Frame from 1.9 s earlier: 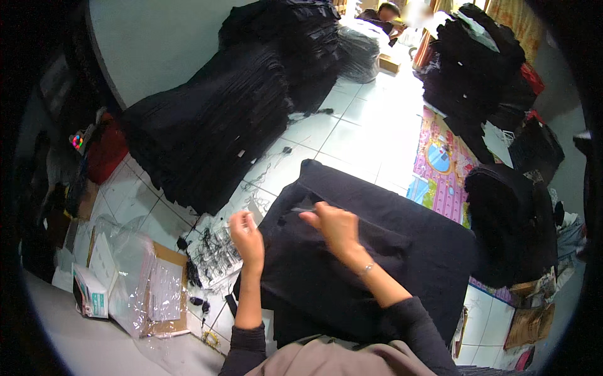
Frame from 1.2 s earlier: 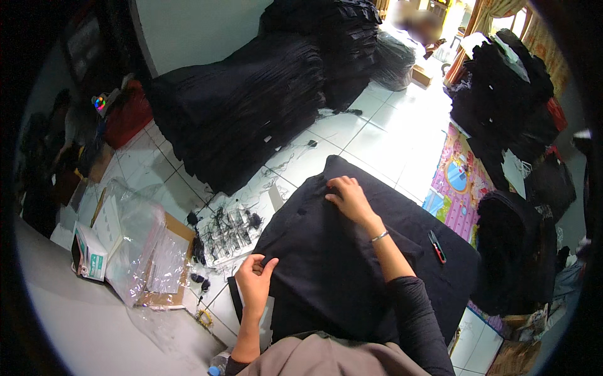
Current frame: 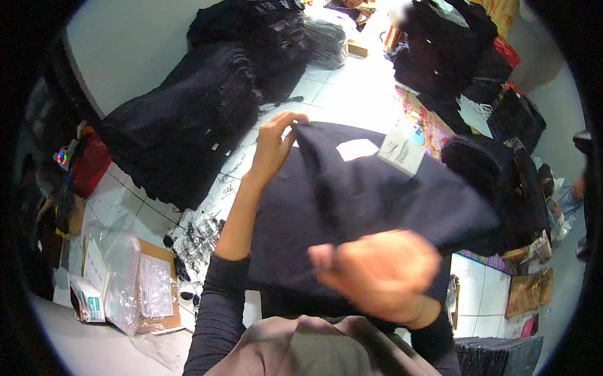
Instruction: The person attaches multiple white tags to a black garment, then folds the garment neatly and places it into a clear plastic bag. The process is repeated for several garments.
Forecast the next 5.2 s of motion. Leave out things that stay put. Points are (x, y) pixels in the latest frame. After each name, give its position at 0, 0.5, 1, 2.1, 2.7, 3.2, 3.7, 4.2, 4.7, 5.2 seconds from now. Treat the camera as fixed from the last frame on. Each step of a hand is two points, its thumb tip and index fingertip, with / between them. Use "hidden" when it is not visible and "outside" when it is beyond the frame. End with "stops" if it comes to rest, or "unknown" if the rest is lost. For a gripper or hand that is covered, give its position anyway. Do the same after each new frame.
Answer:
black T-shirt with white tag: (391, 193) (344, 233) (346, 232) (348, 239) (348, 235) (347, 236) (348, 233) (349, 237) (348, 229) (341, 230)
red and black thread snips: (398, 199) (398, 199) (398, 199) (398, 200) (432, 269) (447, 309) hidden hidden hidden hidden
left hand: (297, 134)/(306, 119) (279, 272)/(282, 263) (313, 221)/(306, 195) (309, 169)/(299, 173) (312, 167)/(299, 171) (309, 169)/(296, 173) (308, 165)/(299, 174) (308, 169)/(298, 178) (279, 245)/(266, 243) (275, 268)/(279, 254)
right hand: (330, 262)/(357, 268) (391, 296)/(390, 286) (365, 264)/(379, 243) (389, 206)/(404, 201) (385, 190)/(392, 191) (442, 318)/(450, 319) (408, 199)/(412, 190) (393, 193)/(406, 199) (339, 229)/(348, 222) (346, 204)/(347, 200)

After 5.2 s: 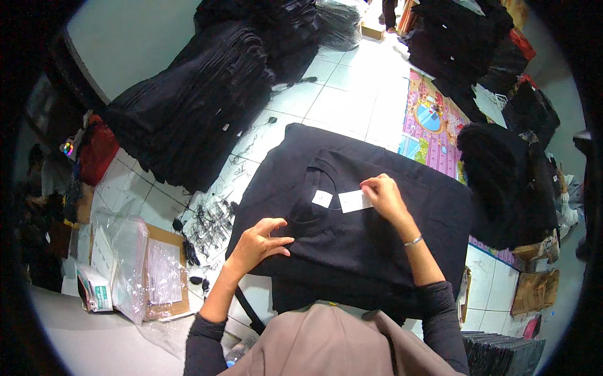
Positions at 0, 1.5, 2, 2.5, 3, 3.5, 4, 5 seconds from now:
black T-shirt with white tag: (358, 214) (358, 227) (340, 231) (335, 227) (349, 230) (346, 232) (420, 230) (428, 229)
clear plastic bag: hidden hidden hidden (140, 259) (131, 254) (127, 256) (292, 207) (311, 213)
clear plastic bag: hidden hidden hidden hidden hidden hidden (292, 207) (308, 214)
left hand: (289, 253)/(293, 238) (321, 185)/(306, 194) (255, 175)/(252, 168) (140, 238)/(132, 238) (126, 242)/(127, 244) (116, 234)/(118, 238) (341, 207)/(333, 207) (274, 224)/(258, 216)
right hand: (363, 187)/(364, 182) (418, 226)/(425, 219) (330, 197)/(324, 172) (332, 194)/(324, 177) (328, 197)/(319, 180) (322, 204)/(314, 179) (420, 191)/(425, 169) (367, 213)/(371, 207)

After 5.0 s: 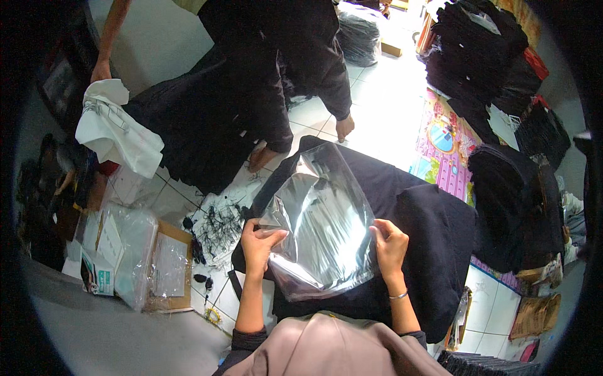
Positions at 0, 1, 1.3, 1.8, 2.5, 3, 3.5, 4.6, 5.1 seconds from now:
black T-shirt with white tag: (429, 244) (429, 244) (429, 244) (429, 244) (429, 244) (429, 244) (429, 244) (446, 262) (399, 285)
clear plastic bag: (318, 224) (331, 221) (337, 222) (331, 229) (329, 232) (358, 218) (335, 219) (329, 195) (335, 204)
clear plastic bag: (316, 224) (304, 226) (299, 227) (298, 229) (288, 225) (240, 205) (124, 240) (132, 249) (132, 249)
left hand: (282, 231)/(268, 222) (284, 218)/(264, 212) (265, 219)/(284, 222) (294, 234)/(284, 243) (287, 230)/(280, 232) (201, 213)/(198, 217) (111, 260)/(105, 267) (351, 228)/(354, 219) (361, 228)/(367, 213)
right hand: (373, 228)/(377, 222) (337, 238)/(328, 230) (323, 248)/(324, 228) (316, 256)/(323, 228) (299, 247)/(311, 215) (331, 218)/(332, 212) (307, 232)/(315, 202) (443, 242)/(454, 209) (388, 265)/(389, 231)

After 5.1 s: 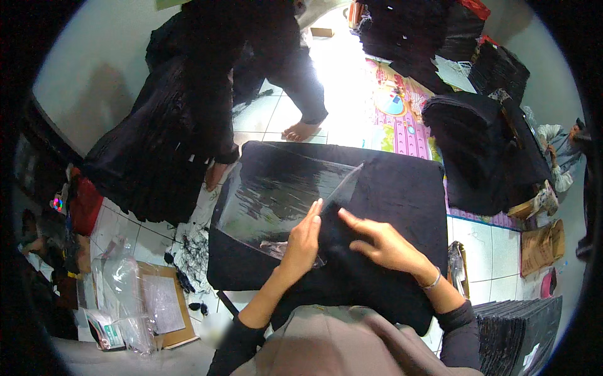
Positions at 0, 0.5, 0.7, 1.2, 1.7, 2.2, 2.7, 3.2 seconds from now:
black T-shirt with white tag: (372, 263) (353, 261) (349, 253) (354, 257) (341, 217) (344, 209) (333, 209) (334, 213)
clear plastic bag: (283, 202) (310, 212) (314, 215) (315, 217) (325, 208) (329, 203) (324, 204) (327, 208)
left hand: (315, 218)/(319, 201) (352, 243)/(353, 209) (334, 231)/(332, 210) (324, 273)/(327, 280) (318, 266)/(308, 256) (331, 278)/(335, 274) (320, 265)/(309, 257) (294, 243)/(297, 253)
right hand: (353, 247)/(343, 213) (346, 240)/(349, 215) (380, 263)/(386, 255) (394, 294)/(396, 290) (383, 247)/(389, 244) (335, 277)/(330, 258) (290, 190)/(279, 175) (283, 187)/(271, 165)

